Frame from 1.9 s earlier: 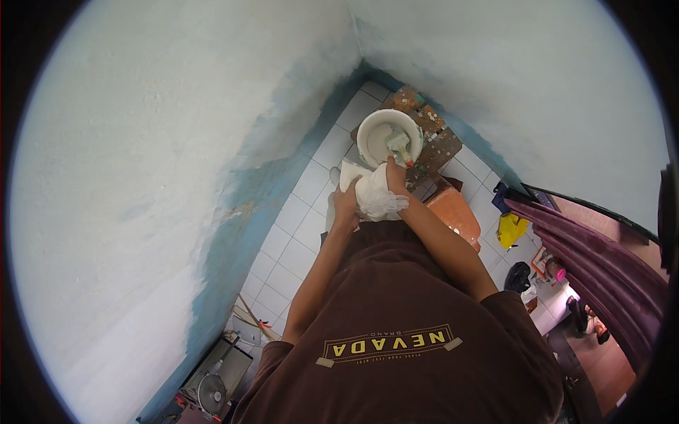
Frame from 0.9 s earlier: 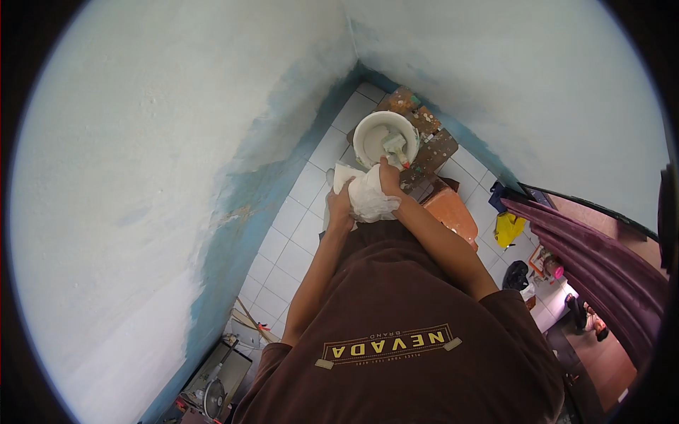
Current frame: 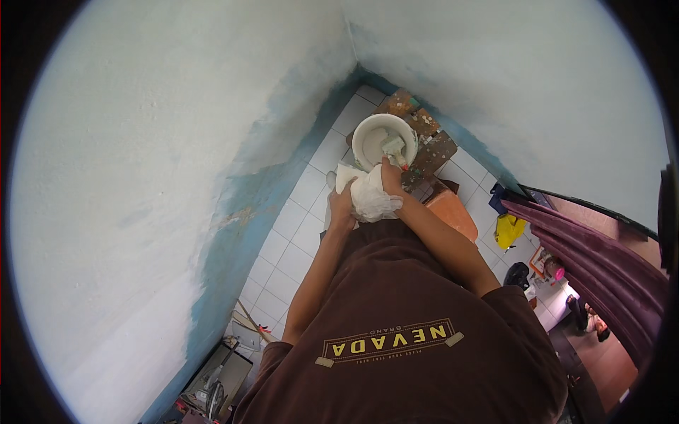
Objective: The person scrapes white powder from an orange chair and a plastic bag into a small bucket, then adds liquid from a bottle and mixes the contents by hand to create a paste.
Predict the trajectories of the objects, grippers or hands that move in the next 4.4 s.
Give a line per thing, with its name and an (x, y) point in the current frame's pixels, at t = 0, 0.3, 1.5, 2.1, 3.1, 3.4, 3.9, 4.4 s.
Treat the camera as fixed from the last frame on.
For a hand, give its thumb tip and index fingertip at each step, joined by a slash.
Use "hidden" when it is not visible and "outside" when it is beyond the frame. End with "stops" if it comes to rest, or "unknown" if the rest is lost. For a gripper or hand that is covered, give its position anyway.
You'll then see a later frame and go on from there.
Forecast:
clear plastic bag with white contents: (367, 193) (366, 194) (361, 196) (355, 185) (370, 164) (362, 165) stops
left hand: (355, 180)/(355, 176) (355, 181)/(355, 179) (349, 182)/(351, 181) (342, 174)/(344, 172) (357, 151)/(356, 152) (350, 153)/(350, 153) stops
right hand: (384, 153)/(376, 168) (382, 154)/(377, 170) (377, 155)/(371, 172) (367, 144)/(360, 160) (387, 127)/(379, 141) (379, 128)/(371, 143) stops

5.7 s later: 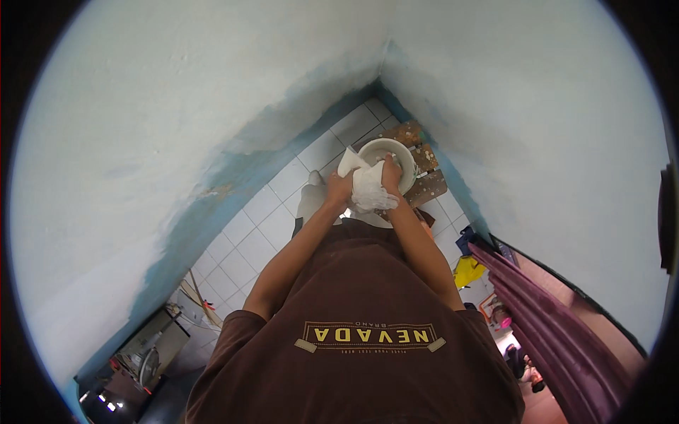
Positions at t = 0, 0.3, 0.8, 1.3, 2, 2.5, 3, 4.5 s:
clear plastic bag with white contents: (367, 183) (368, 183) (368, 182) (367, 183) (355, 185) (349, 203) (355, 209) (357, 212)
left hand: (357, 169)/(355, 166) (360, 168)/(357, 165) (358, 169)/(358, 165) (362, 169)/(360, 166) (348, 172)/(347, 169) (342, 189)/(343, 186) (349, 195)/(350, 191) (350, 198)/(351, 194)
right hand: (388, 151)/(375, 160) (388, 150)/(375, 159) (390, 150)/(376, 160) (392, 153)/(378, 162) (378, 153)/(364, 164) (370, 172)/(359, 183) (380, 178)/(367, 188) (382, 181)/(372, 193)

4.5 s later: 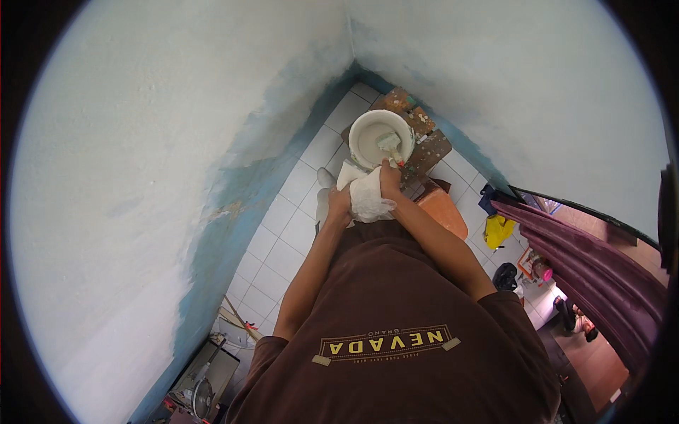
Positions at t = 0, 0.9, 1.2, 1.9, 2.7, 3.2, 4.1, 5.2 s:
clear plastic bag with white contents: (366, 193) (361, 195) (358, 195) (355, 196) (350, 191) (349, 192) (348, 193) (342, 189)
left hand: (354, 181)/(355, 177) (350, 178)/(359, 179) (350, 178)/(360, 179) (346, 174)/(358, 171) (333, 168)/(349, 162) (331, 165)/(345, 160) (333, 167)/(352, 163) (331, 158)/(354, 150)
right hand: (382, 156)/(376, 171) (375, 154)/(367, 165) (373, 153)/(365, 160) (366, 147)/(360, 149) (367, 136)/(353, 141) (366, 137)/(351, 144) (374, 133)/(354, 136) (371, 129)/(349, 128)

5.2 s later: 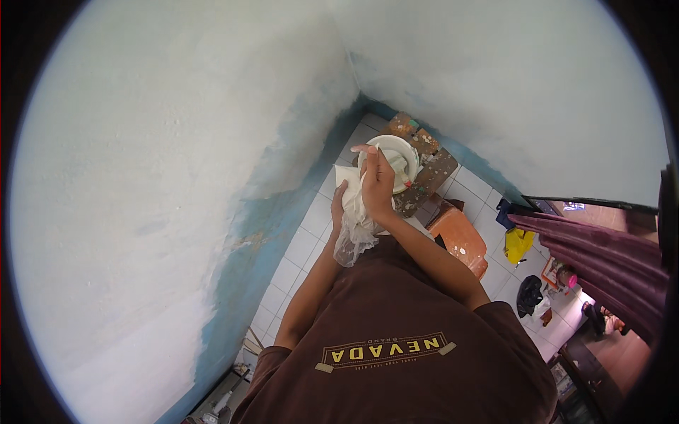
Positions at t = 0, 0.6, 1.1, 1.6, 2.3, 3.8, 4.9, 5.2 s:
clear plastic bag with white contents: (353, 209) (321, 287) (326, 322) (380, 340) (441, 354) (463, 250) (455, 257) (457, 255)
left hand: (342, 182)/(363, 174) (311, 254)/(336, 242) (316, 291)/(341, 278) (365, 310)/(392, 303) (427, 334)/(439, 325) (456, 258)/(455, 252) (461, 265)/(452, 263) (464, 263)/(454, 261)
right hand: (373, 150)/(354, 152) (330, 252)/(318, 245) (331, 299)/(322, 290) (397, 326)/(389, 317) (449, 344)/(443, 339) (459, 256)/(457, 253) (455, 253)/(456, 250) (461, 256)/(461, 246)

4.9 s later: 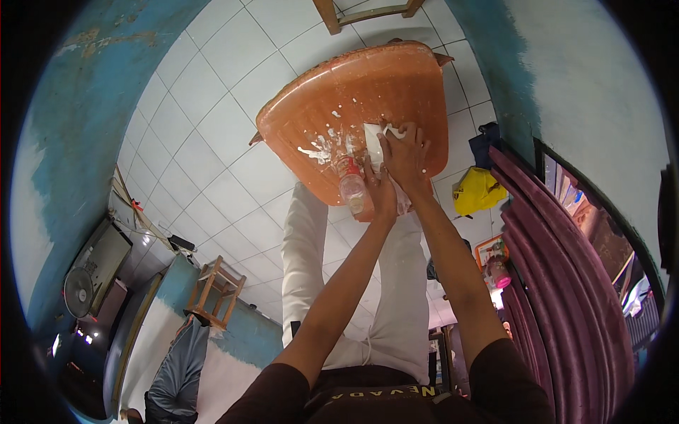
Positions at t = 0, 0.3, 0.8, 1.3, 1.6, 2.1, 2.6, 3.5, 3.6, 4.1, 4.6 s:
clear plastic bag with white contents: (379, 146) (384, 144) (391, 149) (391, 157) (391, 157) (391, 157) (391, 157) (391, 157) (391, 157) hidden hidden
clear plastic bottle with red label: (352, 187) (352, 187) (352, 187) (343, 184) (289, 218) (88, 351) hidden hidden hidden hidden hidden
left hand: (383, 166)/(368, 155) (390, 166)/(374, 152) (395, 179)/(373, 162) (373, 218)/(371, 206) (310, 226)/(296, 201) (162, 281)/(120, 244) (89, 309)/(61, 269) unknown
right hand: (381, 139)/(388, 135) (392, 150)/(401, 134) (387, 182)/(382, 160) (352, 199)/(344, 167) (299, 227)/(291, 190) (110, 329)/(83, 310) unknown

